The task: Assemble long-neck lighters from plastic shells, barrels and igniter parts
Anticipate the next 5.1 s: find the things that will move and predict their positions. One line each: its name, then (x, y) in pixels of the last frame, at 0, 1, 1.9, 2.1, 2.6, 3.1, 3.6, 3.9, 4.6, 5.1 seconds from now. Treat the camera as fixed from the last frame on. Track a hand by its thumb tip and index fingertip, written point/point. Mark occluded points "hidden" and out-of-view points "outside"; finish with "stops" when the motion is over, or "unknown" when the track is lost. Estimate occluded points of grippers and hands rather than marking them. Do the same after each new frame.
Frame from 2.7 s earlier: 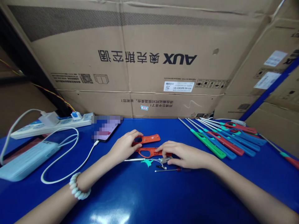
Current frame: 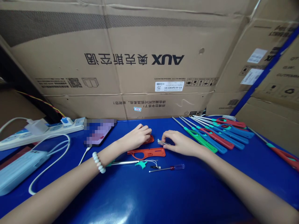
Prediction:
clear plastic fuel tank: (162, 143) (155, 149) (154, 151) (154, 151) (153, 154) (152, 151) (153, 147) (153, 148) (152, 151) (153, 148)
left hand: (149, 138)/(147, 141) (147, 149)/(145, 153) (147, 150)/(145, 154) (147, 150)/(145, 155) (148, 153)/(145, 159) (149, 150)/(145, 157) (148, 149)/(148, 150) (147, 148)/(145, 151) (148, 149)/(145, 154) (147, 146)/(144, 150)
right hand: (164, 145)/(164, 145) (156, 153)/(157, 152) (155, 154)/(154, 153) (156, 154)/(154, 153) (156, 155)/(159, 158) (156, 153)/(159, 157) (156, 149)/(158, 152) (156, 151)/(158, 153) (155, 152)/(158, 156) (155, 150)/(155, 151)

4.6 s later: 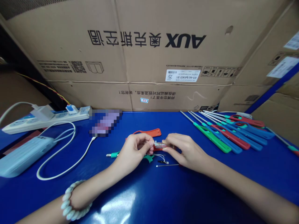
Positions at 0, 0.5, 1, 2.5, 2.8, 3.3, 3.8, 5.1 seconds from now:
clear plastic fuel tank: (162, 146) (162, 143) (169, 133) (170, 151) (178, 151) (178, 156) (180, 152) (169, 145)
red lighter shell half: (158, 149) (158, 149) (158, 149) (158, 149) (168, 147) (167, 147) (168, 147) (163, 150)
left hand: (158, 143)/(154, 148) (156, 139)/(152, 144) (150, 140)/(151, 143) (160, 150)/(160, 154) (164, 153)/(164, 155) (163, 152)/(161, 155) (165, 150)/(163, 152) (159, 144)/(160, 148)
right hand: (165, 147)/(168, 152) (164, 144)/(164, 146) (169, 136)/(169, 137) (174, 156)/(176, 155) (182, 153)/(186, 154) (184, 158)/(183, 157) (185, 154)/(185, 155) (173, 147)/(173, 148)

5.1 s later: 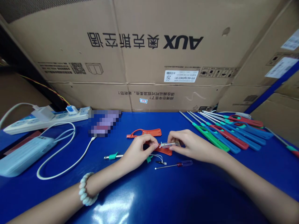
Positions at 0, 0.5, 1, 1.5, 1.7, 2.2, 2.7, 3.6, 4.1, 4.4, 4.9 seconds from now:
metal barrel with green collar and wires: (119, 156) (119, 156) (119, 156) (119, 156) (119, 156) (119, 156) (119, 156) (120, 157) (122, 148) (122, 151) (122, 151)
left hand: (158, 144)/(159, 148) (158, 144)/(159, 148) (158, 145)/(158, 151) (158, 146)/(157, 151) (157, 146)/(158, 150) (156, 146)/(157, 151) (155, 144)/(156, 148) (136, 154)/(140, 157) (137, 145)/(142, 147) (138, 147)/(143, 150) (138, 148)/(143, 149)
right hand: (171, 146)/(171, 148) (170, 147)/(171, 148) (169, 147)/(171, 150) (168, 148)/(170, 151) (167, 148)/(169, 151) (166, 150)/(167, 151) (165, 149)/(167, 150) (170, 151)/(168, 150) (167, 145)/(167, 147) (166, 144)/(167, 146) (166, 147)/(167, 149)

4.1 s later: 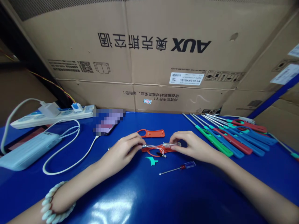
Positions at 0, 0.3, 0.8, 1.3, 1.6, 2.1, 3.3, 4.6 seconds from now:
clear plastic fuel tank: (171, 145) (169, 145) (168, 147) (167, 149) stops
left hand: (142, 145)/(146, 147) (143, 147)/(147, 150) (142, 148)/(146, 150) (141, 147)/(144, 150) (140, 145)/(142, 150) (137, 148)/(142, 152) (138, 150)/(145, 150) (146, 152)/(151, 153)
right hand: (171, 147)/(171, 148) (170, 146)/(170, 147) (170, 148)/(171, 150) (169, 151)/(170, 153) (169, 152)/(171, 153) (171, 152)/(169, 152) (174, 152)/(172, 154) (163, 155)/(163, 157)

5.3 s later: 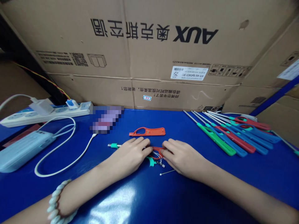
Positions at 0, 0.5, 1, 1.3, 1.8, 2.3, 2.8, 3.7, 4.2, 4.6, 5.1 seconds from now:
green plastic trigger: (152, 162) (152, 162) (152, 162) (152, 162) (152, 162) (152, 162) (152, 166) (153, 157) (155, 152) stops
left hand: (146, 152)/(152, 150) (147, 151)/(152, 150) (146, 152)/(153, 151) (147, 151)/(155, 150) (146, 151)/(156, 151) (144, 147)/(148, 150) (148, 160)/(155, 162) (150, 151)/(152, 155) (151, 148)/(153, 151) (152, 148)/(154, 151) (154, 150)/(155, 151)
right hand: (165, 155)/(165, 155) (169, 158)/(163, 154) (169, 157)/(162, 153) (169, 157)/(163, 154) (177, 154)/(170, 158) (175, 156)/(171, 160) (175, 156)/(172, 157) (168, 154)/(168, 157) (167, 150)/(168, 155) stops

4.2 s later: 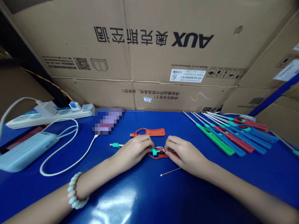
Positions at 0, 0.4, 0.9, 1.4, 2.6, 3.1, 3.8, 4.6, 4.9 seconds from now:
metal barrel with green collar and wires: (121, 146) (121, 146) (121, 148) (120, 150) (120, 151) stops

